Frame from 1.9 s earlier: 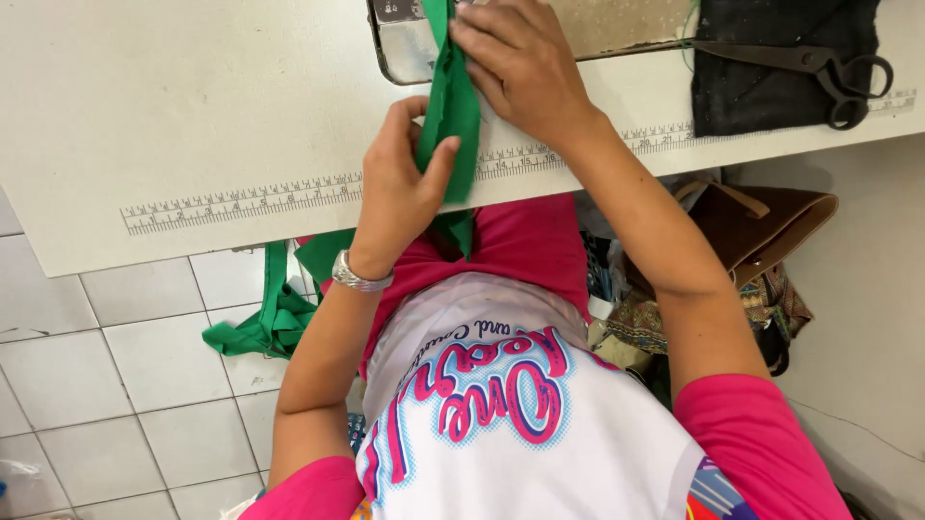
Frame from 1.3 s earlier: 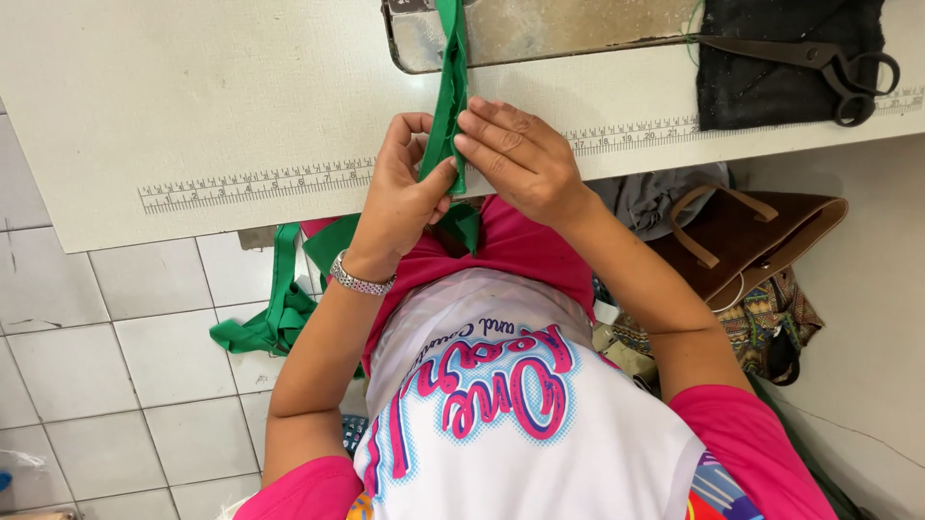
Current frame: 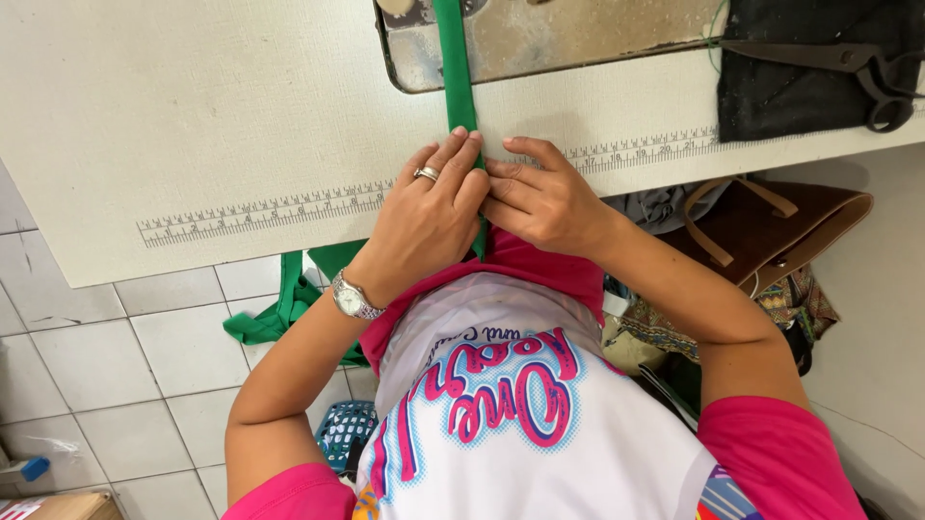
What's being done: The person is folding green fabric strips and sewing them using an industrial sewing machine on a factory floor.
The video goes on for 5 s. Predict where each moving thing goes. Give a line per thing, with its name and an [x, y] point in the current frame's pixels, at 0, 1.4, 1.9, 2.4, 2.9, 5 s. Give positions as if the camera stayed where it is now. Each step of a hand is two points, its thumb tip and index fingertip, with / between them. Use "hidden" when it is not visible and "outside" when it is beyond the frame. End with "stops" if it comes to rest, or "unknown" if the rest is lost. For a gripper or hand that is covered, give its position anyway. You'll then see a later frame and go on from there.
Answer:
green fabric strip: [458, 87] [454, 49] [459, 48] [453, 36] [453, 34] hidden
left hand: [476, 196]/[479, 183] [448, 84]/[445, 84] [446, 79]/[449, 72] [457, 80]/[455, 91] [460, 61]/[460, 75] unknown
right hand: [475, 205]/[477, 203] [469, 71]/[470, 77] [466, 72]/[473, 72] [470, 70]/[485, 90] [488, 86]/[484, 78] [483, 50]/[470, 7]

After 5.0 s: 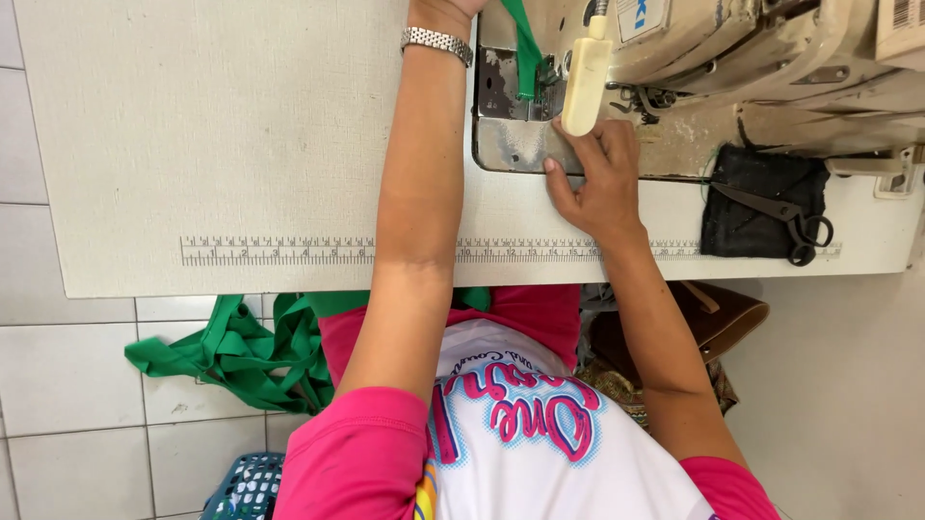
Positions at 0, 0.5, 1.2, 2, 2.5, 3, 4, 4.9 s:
green fabric strip: [344, 302] [344, 302] [403, 300] [586, 326] [713, 456] [652, 367] [693, 476] [561, 394]
black tailor's scissors: [785, 211] [785, 211] [785, 211] [785, 211] [813, 230] [844, 252] [784, 222] [768, 207]
right hand: [552, 157]/[553, 124] [438, 344]/[422, 304] [417, 313]/[416, 273] unknown

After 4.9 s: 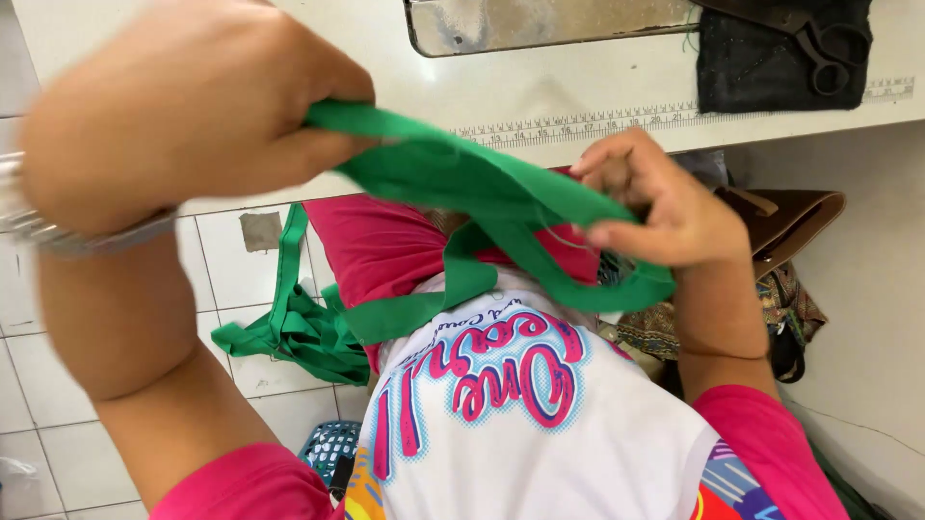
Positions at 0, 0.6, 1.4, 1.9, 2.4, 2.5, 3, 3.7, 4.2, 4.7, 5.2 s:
green fabric strip: [499, 195] [523, 130] [491, 124] [480, 121] [478, 111] [475, 109] [475, 111] [469, 121] [481, 103] stops
left hand: [360, 124]/[291, 130] [402, 57]/[408, 59] [402, 72]/[389, 81] [412, 128]/[401, 67] [404, 73]/[386, 78] [404, 70]/[387, 75] [399, 65]/[389, 65] [457, 86]/[442, 43] [480, 69]/[490, 15] [489, 63]/[461, 23] [483, 63]/outside
right hand: [593, 217]/[583, 192] [586, 121]/[584, 113] [550, 118]/[518, 106] [507, 169]/[513, 115] [514, 131]/[516, 125] [518, 119]/[519, 120] [516, 124]/[509, 112] [480, 157]/[487, 147] [482, 147]/[491, 132] stops

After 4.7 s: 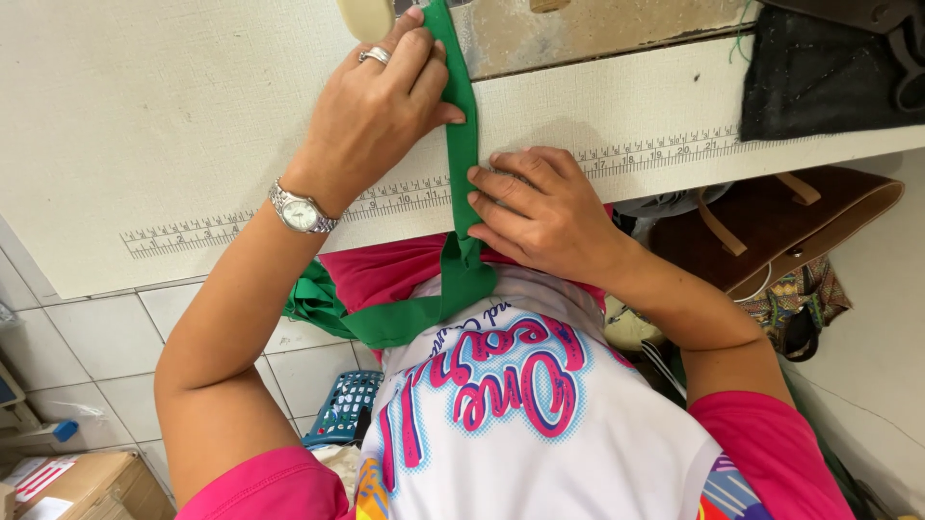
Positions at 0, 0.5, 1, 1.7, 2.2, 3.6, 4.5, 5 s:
green fabric strip: [462, 166] [460, 167] [457, 166] [457, 177] [470, 188] [436, 306] [474, 263] [468, 283]
left hand: [472, 104]/[434, 55] [465, 102]/[461, 12] [457, 92]/[425, 15] [462, 64]/[416, 16] outside [430, 366]/[435, 363] [453, 252]/[478, 236] [476, 229]/[485, 231]
right hand: [464, 221]/[474, 199] [460, 216]/[471, 193] [458, 206]/[468, 183] [456, 184]/[462, 158] [457, 124]/[456, 97] [448, 285]/[428, 284] [487, 265]/[468, 256] [482, 236]/[487, 237]

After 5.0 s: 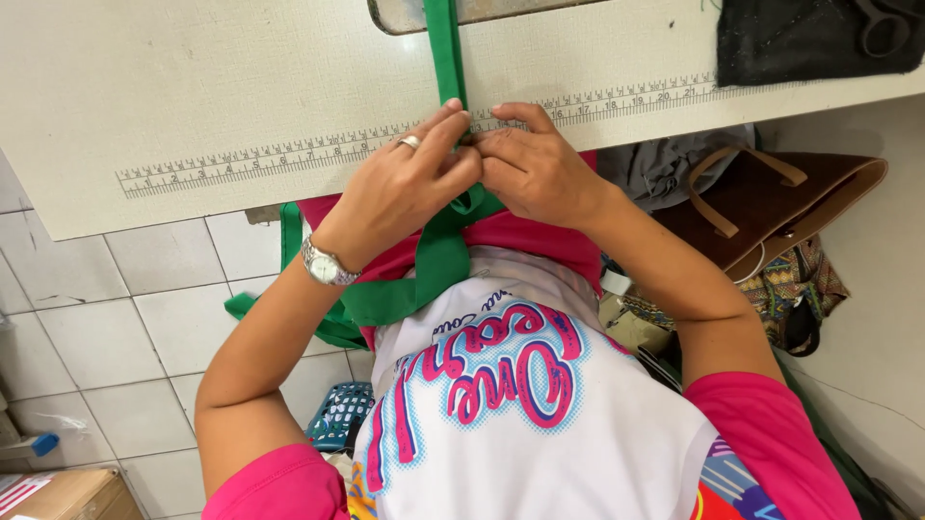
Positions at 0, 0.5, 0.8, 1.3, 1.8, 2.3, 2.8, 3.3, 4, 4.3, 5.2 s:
green fabric strip: [454, 214] [450, 212] [439, 223] [443, 154] [429, 134] [459, 132] [431, 217] [453, 209] [462, 178] [471, 210] [467, 147]
left hand: [460, 151]/[469, 156] [468, 150]/[489, 145] [479, 152]/[492, 149] [464, 69]/[473, 74] outside [465, 118]/[441, 128] [448, 296]/[451, 279] [473, 298]/[447, 287] [468, 208]/[461, 201] [468, 200]/[463, 189] [459, 115]/[457, 107]
right hand: [468, 169]/[473, 172] [471, 182]/[468, 185] [471, 188]/[473, 191] [458, 108]/[467, 118] outside/[445, 15] [446, 6]/[443, 6] [445, 60]/[441, 43] [461, 182]/[447, 178] [464, 187]/[464, 183] [465, 189]/[469, 186] [456, 99]/[460, 105]

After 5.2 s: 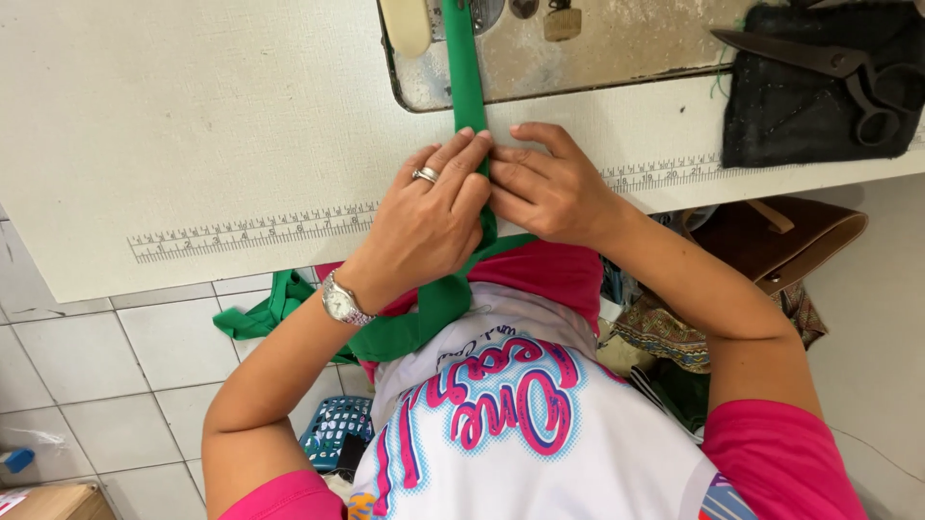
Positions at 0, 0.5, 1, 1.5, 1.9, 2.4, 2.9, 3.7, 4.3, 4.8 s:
green fabric strip: [484, 231] [457, 212] [492, 191] [416, 296] [466, 315] [486, 294] [492, 295] [482, 237] [442, 211] [468, 178]
left hand: [478, 203]/[475, 192] [464, 103]/[462, 84] [491, 205]/[474, 189] [404, 366]/[411, 374] [493, 383]/[487, 372] [481, 294]/[469, 297] [484, 280]/[482, 270] [474, 216]/[474, 205] [463, 118]/[465, 92] [468, 176]/[457, 135]
right hand: [475, 187]/[478, 188] [476, 78]/[486, 93] [477, 83]/[474, 74] [461, 172]/[455, 162] [476, 288]/[464, 281] [493, 278]/[480, 268] [487, 276]/[489, 270] [479, 201]/[479, 201] [479, 85]/[489, 104] [463, 84]/[464, 77]

